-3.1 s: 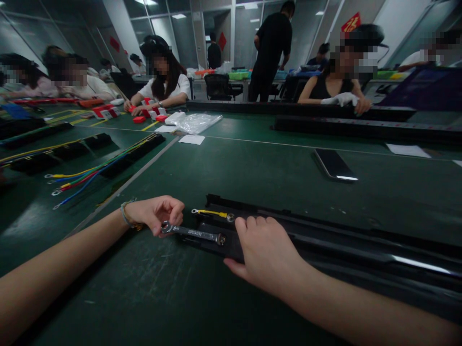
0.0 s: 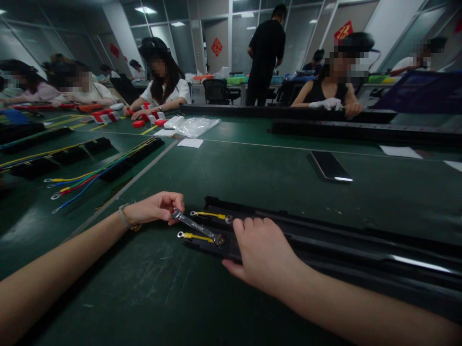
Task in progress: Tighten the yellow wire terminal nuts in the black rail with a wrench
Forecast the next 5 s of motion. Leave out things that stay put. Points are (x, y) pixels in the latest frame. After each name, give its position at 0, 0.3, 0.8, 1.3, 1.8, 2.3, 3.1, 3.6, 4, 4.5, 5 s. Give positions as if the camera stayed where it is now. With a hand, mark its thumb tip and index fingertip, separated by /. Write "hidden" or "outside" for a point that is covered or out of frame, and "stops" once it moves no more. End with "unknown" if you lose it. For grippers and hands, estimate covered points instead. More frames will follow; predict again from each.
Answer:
silver combination wrench: (198, 227) (193, 236) (194, 232) (195, 228) (191, 238) (196, 228) (195, 231) (193, 233) (193, 233) (192, 238) (197, 228)
left hand: (171, 220)/(178, 214) (157, 242)/(167, 227) (162, 233)/(172, 221) (166, 226)/(176, 217) (153, 249)/(166, 231) (169, 224)/(176, 216) (163, 232)/(173, 220) (160, 236)/(171, 222) (161, 236)/(170, 223) (151, 250)/(166, 232) (170, 222)/(178, 215)

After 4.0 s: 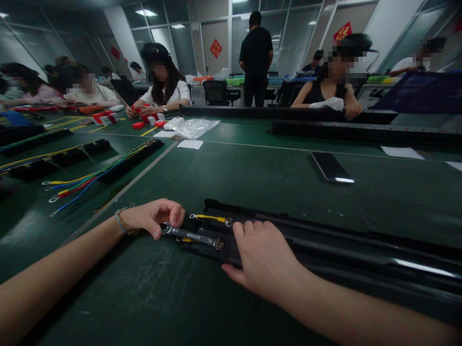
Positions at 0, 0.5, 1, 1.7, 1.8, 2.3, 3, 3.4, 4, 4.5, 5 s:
silver combination wrench: (192, 236) (191, 242) (196, 232) (196, 229) (199, 228) (191, 240) (198, 230) (191, 242) (198, 230) (193, 239) (197, 229)
left hand: (159, 241)/(168, 226) (149, 255)/(164, 236) (168, 226)/(177, 219) (170, 224)/(178, 218) (176, 216)/(183, 213) (153, 246)/(167, 231) (174, 213)/(175, 216) (150, 239)/(157, 238) (175, 214)/(173, 216) (158, 237)/(161, 234) (176, 212)/(177, 215)

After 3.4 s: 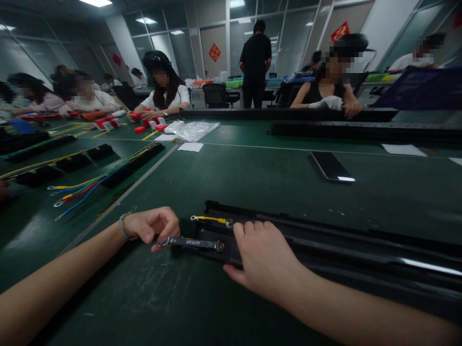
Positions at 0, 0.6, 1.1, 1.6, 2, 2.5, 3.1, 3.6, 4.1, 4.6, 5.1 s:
silver combination wrench: (192, 243) (198, 231) (193, 241) (198, 230) (196, 235) (195, 238) (197, 233) (192, 241) (198, 231) (192, 243) (196, 233)
left hand: (152, 241)/(158, 240) (176, 216)/(174, 218) (159, 239)/(163, 236) (177, 214)/(177, 217) (169, 225)/(172, 225) (165, 232)/(167, 230) (172, 222)/(174, 221) (157, 238)/(164, 234) (173, 218)/(175, 218) (154, 235)/(163, 238) (166, 211)/(173, 221)

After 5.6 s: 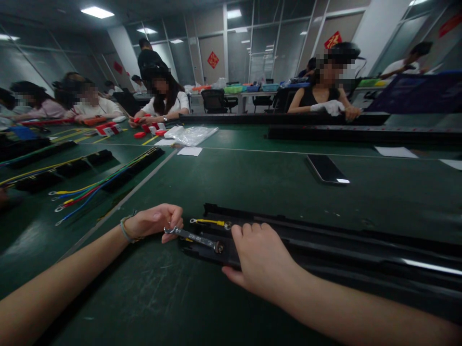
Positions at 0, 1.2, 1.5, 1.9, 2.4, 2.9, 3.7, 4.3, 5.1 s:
left hand: (164, 217)/(171, 228) (162, 227)/(170, 231) (156, 237)/(166, 238) (179, 214)/(179, 220) (167, 233)/(169, 235) (178, 215)/(176, 222) (164, 233)/(164, 237) (170, 233)/(174, 226) (178, 220)/(178, 220)

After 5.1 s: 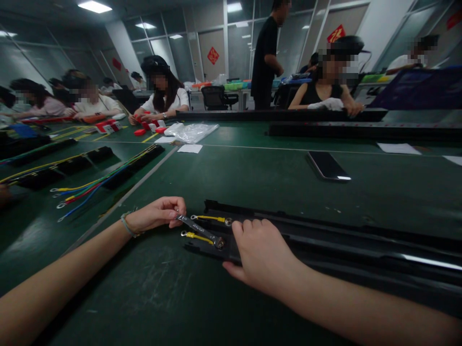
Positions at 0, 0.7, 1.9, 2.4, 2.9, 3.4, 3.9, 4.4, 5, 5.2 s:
silver combination wrench: (199, 229) (193, 238) (192, 239) (199, 228) (191, 243) (199, 228) (192, 241) (198, 229) (190, 242) (194, 237)
left hand: (178, 216)/(178, 216) (159, 242)/(166, 233) (158, 244)/(168, 233) (178, 218)/(184, 214) (156, 252)/(167, 240) (178, 218)/(183, 216) (157, 251)/(167, 239) (176, 223)/(181, 218) (156, 252)/(167, 239) (163, 240)/(170, 230)

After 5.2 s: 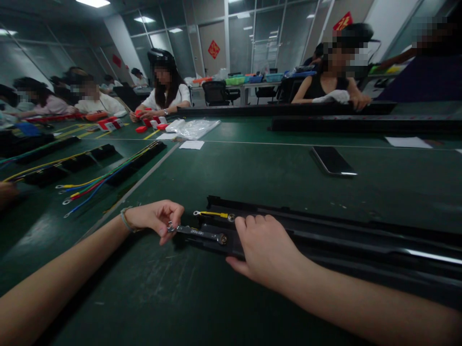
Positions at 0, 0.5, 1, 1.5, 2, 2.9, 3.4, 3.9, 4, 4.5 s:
left hand: (166, 235)/(173, 226) (179, 213)/(183, 214) (171, 226)/(172, 226) (178, 218)/(179, 219) (179, 215)/(181, 217) (178, 216)/(176, 224) (179, 213)/(177, 222) (176, 217)/(171, 225) (177, 206)/(175, 218) (176, 207)/(172, 222)

